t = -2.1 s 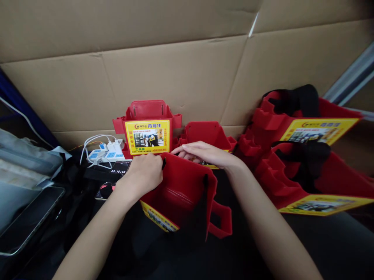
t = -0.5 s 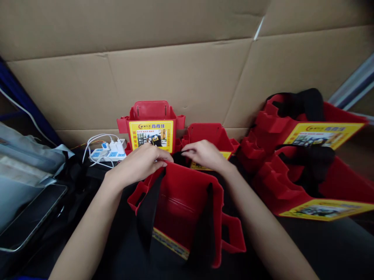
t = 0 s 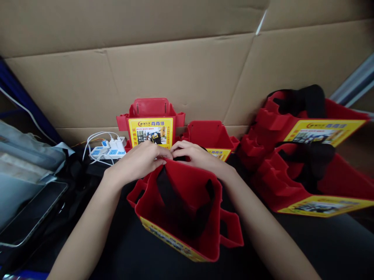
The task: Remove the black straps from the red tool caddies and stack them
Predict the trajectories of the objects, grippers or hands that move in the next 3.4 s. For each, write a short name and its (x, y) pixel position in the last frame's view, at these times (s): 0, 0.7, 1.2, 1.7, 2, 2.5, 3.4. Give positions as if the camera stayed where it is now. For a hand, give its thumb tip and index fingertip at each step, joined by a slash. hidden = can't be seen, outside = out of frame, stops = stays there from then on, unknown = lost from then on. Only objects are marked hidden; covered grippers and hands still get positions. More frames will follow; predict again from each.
red tool caddy with yellow label: (182, 210) (182, 210) (183, 211) (182, 215) (183, 219) (184, 221) (182, 223)
black strap with metal rings: (182, 214) (184, 204) (186, 183) (182, 163) (186, 151) (188, 144) (185, 145)
left hand: (163, 160)/(173, 163) (162, 163)/(169, 164) (160, 170)/(168, 168) (153, 169)/(160, 174) (152, 172)/(163, 178) (155, 174)/(165, 180) (145, 153)/(145, 154)
right hand: (172, 162)/(166, 163) (178, 154)/(170, 150) (186, 149)/(179, 148) (188, 147)/(183, 147) (197, 141)/(193, 142) (197, 135)/(192, 134) (221, 137)/(216, 137)

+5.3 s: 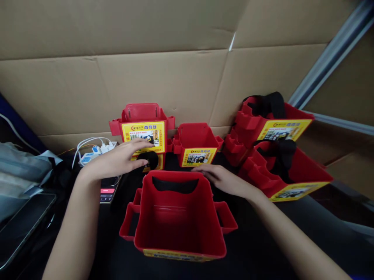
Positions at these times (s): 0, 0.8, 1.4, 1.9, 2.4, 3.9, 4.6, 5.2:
black strap with metal rings: (167, 175) (166, 185) (170, 170) (173, 159) (177, 138) (179, 138) (179, 149) (197, 126)
left hand: (147, 162)/(154, 146) (128, 179)/(135, 176) unknown
right hand: (201, 173)/(191, 171) (188, 177)/(178, 174) unknown

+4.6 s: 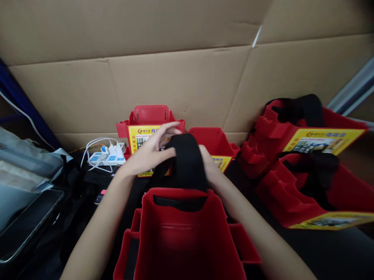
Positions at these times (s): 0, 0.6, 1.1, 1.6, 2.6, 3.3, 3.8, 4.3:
black strap with metal rings: (187, 158) (209, 133) (195, 134) (177, 157) (178, 155) (185, 152) (195, 157) (190, 167)
left hand: (178, 150)/(182, 128) (161, 162)/(157, 157) (152, 161)/(145, 165) (161, 157)/(164, 157) (161, 159)/(161, 166) (175, 148)/(176, 150) (184, 154)/(193, 146) (170, 165)/(192, 150)
right hand: (175, 151)/(184, 158) (232, 122)/(240, 145) (229, 119)/(229, 123) (176, 158)/(177, 158) (195, 151)/(193, 150) (189, 143)/(185, 141) (188, 148)/(182, 151) (192, 148)/(185, 139)

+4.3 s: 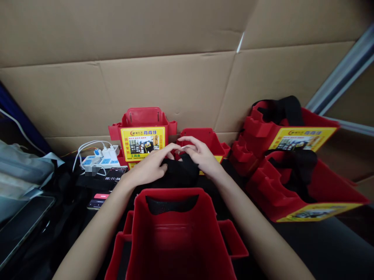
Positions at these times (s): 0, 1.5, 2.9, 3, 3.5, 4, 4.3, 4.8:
black strap with metal rings: (182, 167) (173, 155) (174, 152) (175, 152) (178, 159) (179, 160) (177, 158) (181, 152)
left hand: (163, 165)/(184, 150) (173, 149)/(170, 150) (168, 155)/(172, 154) (169, 156)/(173, 155) (172, 162)/(178, 161) (175, 159)/(183, 157) (173, 157)/(182, 156) (165, 160)/(171, 161)
right hand: (184, 148)/(177, 140) (174, 147)/(176, 143) (179, 146)/(186, 147) (178, 149)/(185, 147) (178, 155)/(176, 153) (179, 156)/(176, 153) (183, 156)/(177, 154) (209, 141)/(210, 140)

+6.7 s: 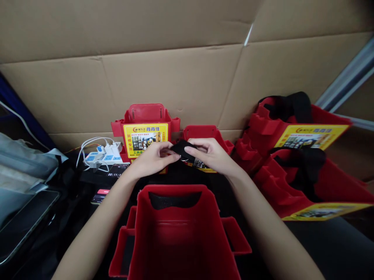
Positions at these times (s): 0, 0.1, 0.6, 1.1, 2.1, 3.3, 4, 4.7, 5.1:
black strap with metal rings: (183, 152) (181, 151) (185, 157) (186, 154) (170, 156) (174, 158) (172, 201) (174, 220) (171, 220)
left hand: (180, 157)/(181, 156) (182, 159)/(183, 156) (183, 161)/(181, 161) (181, 150)/(181, 160) (163, 153)/(162, 152) (158, 157)/(156, 157) (148, 180)/(145, 189) (105, 205)/(111, 223) (122, 186)/(130, 193)
right hand: (184, 148)/(184, 152) (184, 147)/(186, 157) (183, 153)/(182, 146) (181, 152)/(184, 153) (180, 159)/(173, 160) (192, 157)/(190, 162) (201, 176)/(201, 191) (236, 198)/(225, 201) (214, 166)/(221, 180)

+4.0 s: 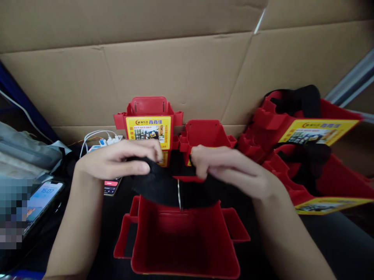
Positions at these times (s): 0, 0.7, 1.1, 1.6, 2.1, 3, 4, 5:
red tool caddy with yellow label: (182, 229) (182, 229) (182, 229) (182, 229) (182, 229) (182, 229) (178, 220) (352, 168)
black strap with metal rings: (175, 191) (175, 210) (173, 210) (171, 215) (177, 213) (174, 211) (174, 209) outside
left hand: (152, 170)/(149, 179) (110, 194)/(116, 212) (125, 178)/(133, 184) (173, 161)/(205, 188) (146, 215)/(159, 214) (174, 234)/(159, 241) (145, 226)/(142, 186) (180, 209)/(185, 203)
right hand: (205, 167)/(204, 182) (239, 191)/(227, 194) (217, 159)/(223, 173) (199, 263)/(209, 273) (212, 188)/(226, 210) (190, 234)/(204, 244) (208, 269)/(194, 230) outside

